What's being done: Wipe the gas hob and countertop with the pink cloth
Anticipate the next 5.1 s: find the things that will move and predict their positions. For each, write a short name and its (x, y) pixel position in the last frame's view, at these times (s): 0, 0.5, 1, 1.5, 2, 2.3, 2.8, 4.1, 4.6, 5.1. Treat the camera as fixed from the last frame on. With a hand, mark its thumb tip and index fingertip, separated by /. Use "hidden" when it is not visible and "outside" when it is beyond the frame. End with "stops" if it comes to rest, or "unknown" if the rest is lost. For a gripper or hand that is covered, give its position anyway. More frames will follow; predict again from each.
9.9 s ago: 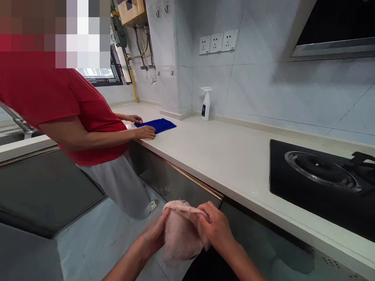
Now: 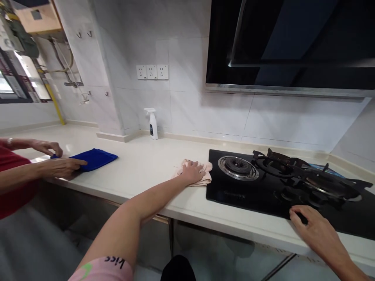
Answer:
pink cloth: (195, 173) (187, 206) (159, 191) (179, 166) (192, 186) (190, 196) (207, 184) (205, 161) (230, 154) (218, 160)
left hand: (205, 172)/(204, 167) (198, 208)/(200, 197) (167, 183)/(169, 174) (189, 162)/(182, 157) (205, 185)/(203, 177) (201, 193)/(201, 188) (209, 172)/(211, 170) (195, 167)/(196, 162) (198, 172)/(199, 169) (198, 170)/(197, 165)
right hand: (291, 213)/(290, 214) (288, 214)/(288, 210) (289, 217)/(289, 212) (289, 213)/(290, 212) (290, 213)/(289, 210) (294, 213)/(293, 211) (294, 211)/(293, 211) (204, 156)/(207, 155) (227, 151)/(234, 150) unknown

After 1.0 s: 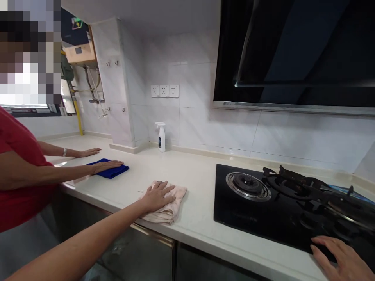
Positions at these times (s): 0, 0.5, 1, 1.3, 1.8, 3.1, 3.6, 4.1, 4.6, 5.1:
pink cloth: (165, 204) (185, 178) (199, 200) (197, 211) (215, 200) (213, 173) (239, 167) (226, 173) (208, 181) (248, 203)
left hand: (174, 195)/(175, 186) (197, 174)/(189, 168) (212, 199)/(210, 191) (209, 209)/(209, 203) (218, 186)/(220, 184) (202, 180)/(203, 174) (205, 185)/(206, 182) (205, 183)/(205, 178) (199, 175)/(198, 170) (198, 173)/(198, 170)
right hand: (311, 246)/(311, 239) (311, 241)/(312, 239) (312, 241)/(311, 236) (317, 241)/(316, 239) (317, 239)/(316, 239) (212, 168)/(214, 168) (235, 164)/(243, 163) unknown

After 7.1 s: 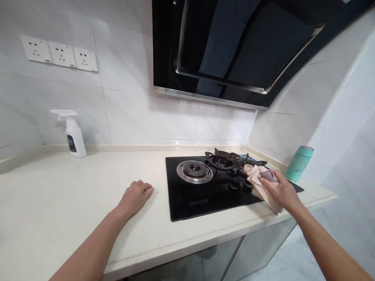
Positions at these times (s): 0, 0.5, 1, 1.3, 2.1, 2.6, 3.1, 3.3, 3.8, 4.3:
pink cloth: (263, 184) (264, 185) (236, 173) (213, 177) (246, 198) (269, 187) (240, 173) (238, 176) (244, 178) (239, 177)
right hand: (260, 179)/(264, 174) (257, 181)/(255, 179) (231, 173)/(233, 172) (215, 182)/(213, 176) (254, 205)/(250, 198) (259, 178)/(261, 180) (235, 176)/(236, 173) (240, 181)/(237, 182) (247, 191)/(245, 192) (239, 181)/(233, 177)

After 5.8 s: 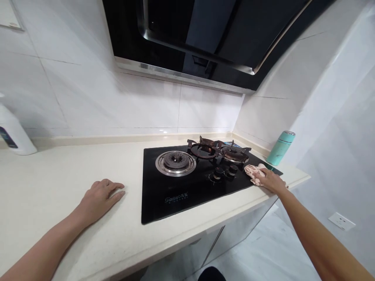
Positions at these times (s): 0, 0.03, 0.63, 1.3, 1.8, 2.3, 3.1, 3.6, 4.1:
pink cloth: (258, 174) (257, 175) (183, 217) (99, 277) (143, 268) (179, 260) (113, 235) (118, 214) outside
left hand: (123, 191)/(123, 188) (123, 191)/(123, 188) (121, 209)/(122, 200) (72, 253)/(78, 243) (75, 260)/(78, 243) (73, 257)/(78, 243) (71, 243)/(74, 228) (138, 204)/(133, 192) outside
right hand: (255, 172)/(257, 172) (254, 173)/(256, 172) (179, 224)/(182, 210) outside unknown

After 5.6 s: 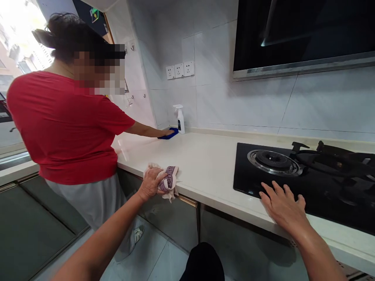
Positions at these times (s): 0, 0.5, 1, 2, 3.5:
pink cloth: (165, 180) (166, 183) (229, 206) (248, 209) outside
left hand: (167, 190)/(167, 174) (174, 193)/(171, 175) (247, 226)/(235, 197) (221, 179)/(227, 179) (225, 181)/(221, 177)
right hand: (264, 192)/(263, 184) (262, 193)/(263, 184) (261, 191)/(260, 184) (226, 208)/(235, 191) outside

